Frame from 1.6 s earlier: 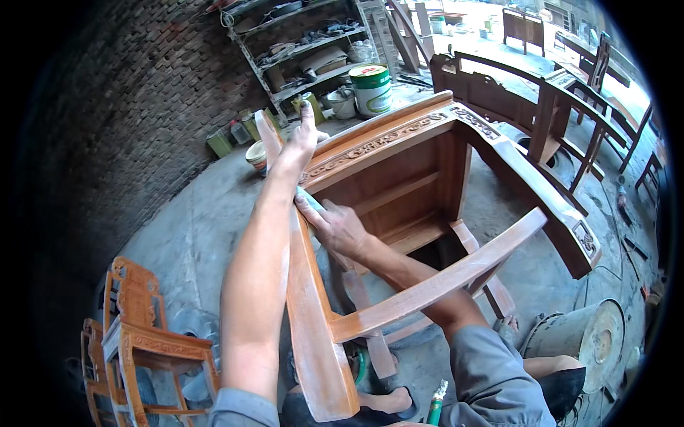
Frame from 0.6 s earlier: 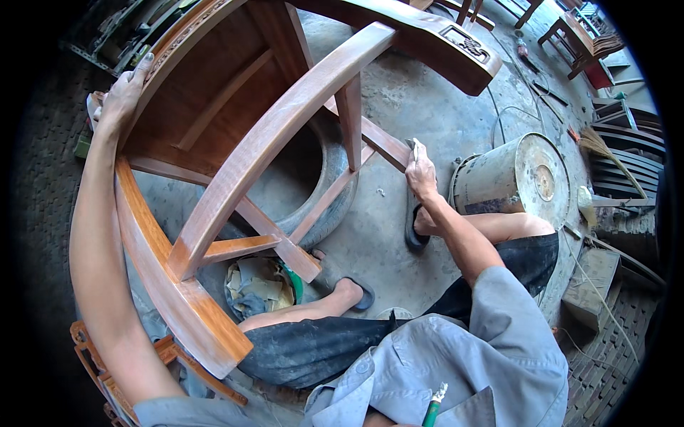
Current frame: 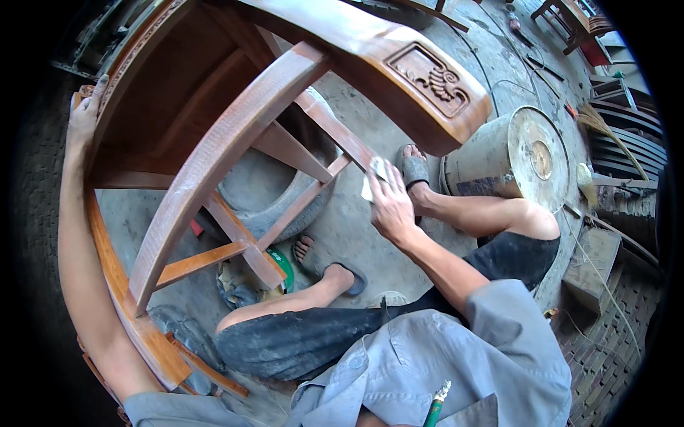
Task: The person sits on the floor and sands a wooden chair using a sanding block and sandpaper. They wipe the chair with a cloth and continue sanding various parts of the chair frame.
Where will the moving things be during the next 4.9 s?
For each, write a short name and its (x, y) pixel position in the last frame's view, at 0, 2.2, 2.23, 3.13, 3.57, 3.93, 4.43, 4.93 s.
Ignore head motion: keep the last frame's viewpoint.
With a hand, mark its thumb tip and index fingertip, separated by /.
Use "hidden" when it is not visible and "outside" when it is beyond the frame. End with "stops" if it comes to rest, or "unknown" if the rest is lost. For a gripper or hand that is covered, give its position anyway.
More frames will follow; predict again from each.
carved wooden chair: (219, 149) (233, 150) (232, 151) (230, 150) (237, 149) (232, 152) (241, 147) (238, 146)
pale folded sandpaper: (372, 181) hidden hidden hidden hidden hidden hidden (339, 134)

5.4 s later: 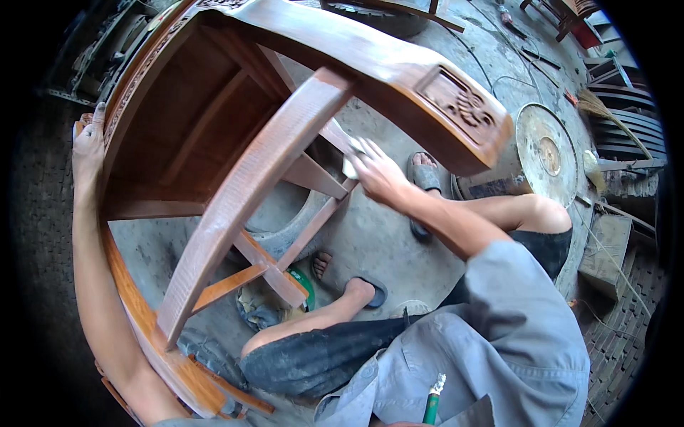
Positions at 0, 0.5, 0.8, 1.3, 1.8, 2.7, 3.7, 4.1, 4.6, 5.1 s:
carved wooden chair: (244, 165) (244, 155) (240, 156) (242, 152) (246, 155) (246, 160) (242, 158) (234, 161) (228, 166) (233, 162)
pale folded sandpaper: (352, 162) (406, 209) (404, 204) (412, 213) (398, 191) (356, 159) (392, 193) (354, 184) (352, 178) (364, 183)
left hand: (101, 102)/(109, 129) (102, 102)/(105, 106) (106, 106)/(98, 91) (108, 102)/(103, 102) (104, 104)/(102, 100) (105, 105)/(101, 104) (97, 105)/(95, 115) (100, 102)/(103, 114) stops
right hand: (363, 174)/(353, 153) (408, 224)/(403, 195) (403, 219)/(407, 186) (406, 229)/(410, 197) (402, 210)/(400, 178) (375, 179)/(367, 153) (398, 201)/(386, 175) (365, 190)/(360, 174) (365, 200)/(358, 168) (370, 205)/(369, 172)

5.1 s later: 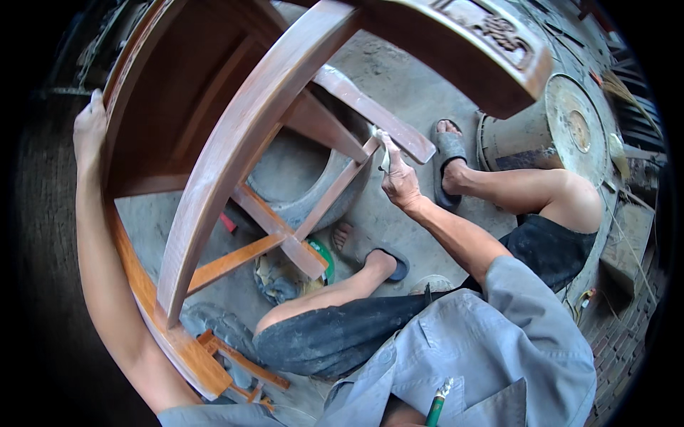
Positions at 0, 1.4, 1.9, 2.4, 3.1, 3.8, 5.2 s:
carved wooden chair: (244, 133) (248, 174) (246, 135) stops
pale folded sandpaper: (383, 152) (337, 201) (394, 200) hidden hidden hidden hidden
cigarette in green holder: (438, 404) (438, 404) (438, 404) (438, 404) (438, 404) (511, 396) (481, 375)
grey sandpaper scrap: hidden hidden (282, 253) (282, 253) (303, 260) hidden hidden
left hand: (104, 85)/(110, 99) (92, 131)/(98, 129) (311, 348)/(308, 346) (334, 323)/(325, 320) (311, 270)/(309, 277) (274, 337)/(259, 324) (275, 344)/(262, 329)
right hand: (390, 175)/(388, 140) (358, 207)/(334, 185) (395, 204)/(391, 197) (331, 211)/(327, 205) (334, 225)/(331, 221) outside (465, 387)/(460, 395)

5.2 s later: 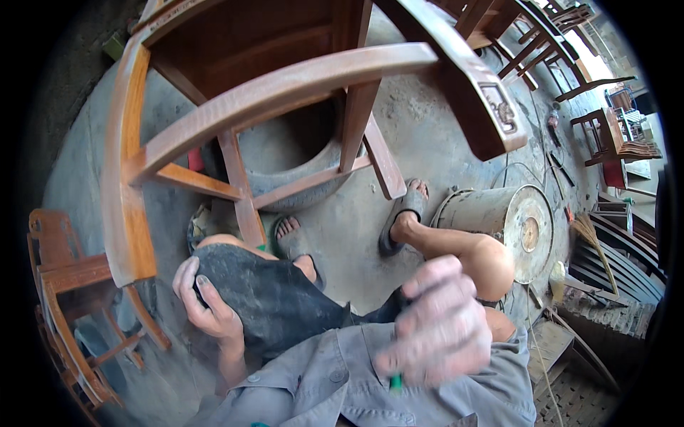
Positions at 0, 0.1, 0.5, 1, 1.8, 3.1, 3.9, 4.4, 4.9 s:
red sanding pad: (195, 159) (195, 159) (195, 159) (195, 159) hidden (210, 158) (214, 158) (201, 240) (271, 294)
cigarette in green holder: (397, 378) (396, 408) (415, 386) hidden hidden hidden hidden hidden hidden
left hand: (200, 281)/(194, 261) (201, 278)/(195, 258) (196, 281)/(190, 259) (197, 277)/(190, 258) (203, 278)/(197, 262) (218, 162)/(217, 168) (212, 167)/(211, 167) (195, 248)/(196, 235) (259, 277)/(267, 294)
right hand: (411, 350)/(408, 353) (411, 380)/(407, 384) (397, 388)/(399, 398) (360, 241)/(356, 231) (374, 267)/(364, 259) (433, 263)/(431, 255) (373, 255)/(369, 247) (225, 234)/(232, 198) (275, 308)/(255, 253)

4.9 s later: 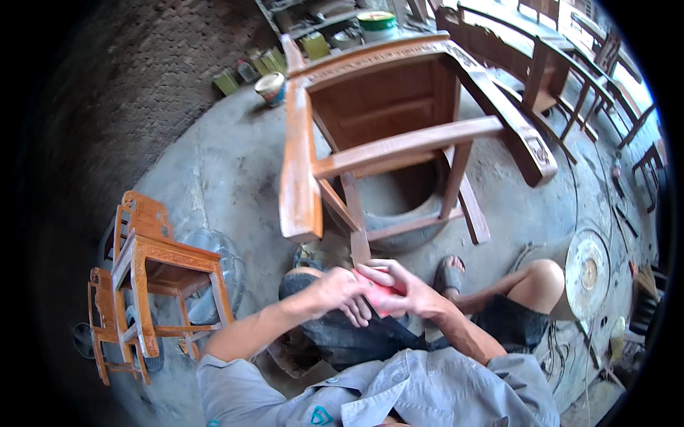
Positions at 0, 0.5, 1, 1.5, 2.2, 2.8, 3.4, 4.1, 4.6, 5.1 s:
carved wooden chair: (390, 139) (390, 139) (401, 153) (390, 165) (384, 171) (386, 173) (387, 174) (387, 175) hidden hidden
red sanding pad: (376, 292) (401, 263) (436, 224) (369, 246) (367, 235) (357, 241) (354, 246) (346, 206) (342, 182) hidden
left hand: (367, 281)/(368, 300) (320, 74)/(332, 75) (327, 81)/(332, 50) (318, 77)/(331, 51) (326, 77)/(340, 49) (326, 79)/(337, 51) (325, 79)/(338, 50) (318, 79)/(334, 52) unknown
right hand: (378, 302)/(368, 262) (398, 267)/(408, 249) (436, 242)/(439, 221) (381, 260)/(379, 236) (377, 251)/(370, 230) (371, 254)/(354, 238) (371, 261)/(354, 247) (368, 232)/(359, 221) (350, 196)/(343, 187) (362, 211)/(355, 199)

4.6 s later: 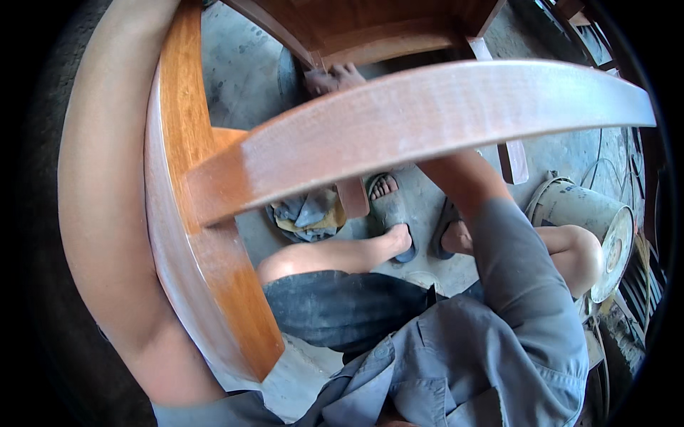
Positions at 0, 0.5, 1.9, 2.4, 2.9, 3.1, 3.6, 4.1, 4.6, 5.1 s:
carved wooden chair: hidden hidden (403, 46) (404, 54) (393, 59) (392, 51) (390, 36) (391, 34) (397, 34) (399, 38)
red sanding pad: (312, 81) hidden (512, 185) (511, 170) (509, 155) (508, 149) (516, 166) (510, 196) (479, 136) (487, 137)
right hand: (327, 100)/(314, 88) (348, 122)/(335, 104) (497, 196)/(513, 174) (467, 74)/(463, 59) (467, 70)/(466, 57) (497, 161)/(502, 137) (501, 181)/(517, 161) (491, 201)/(509, 176) (480, 139)/(481, 126) (474, 146)/(485, 124)

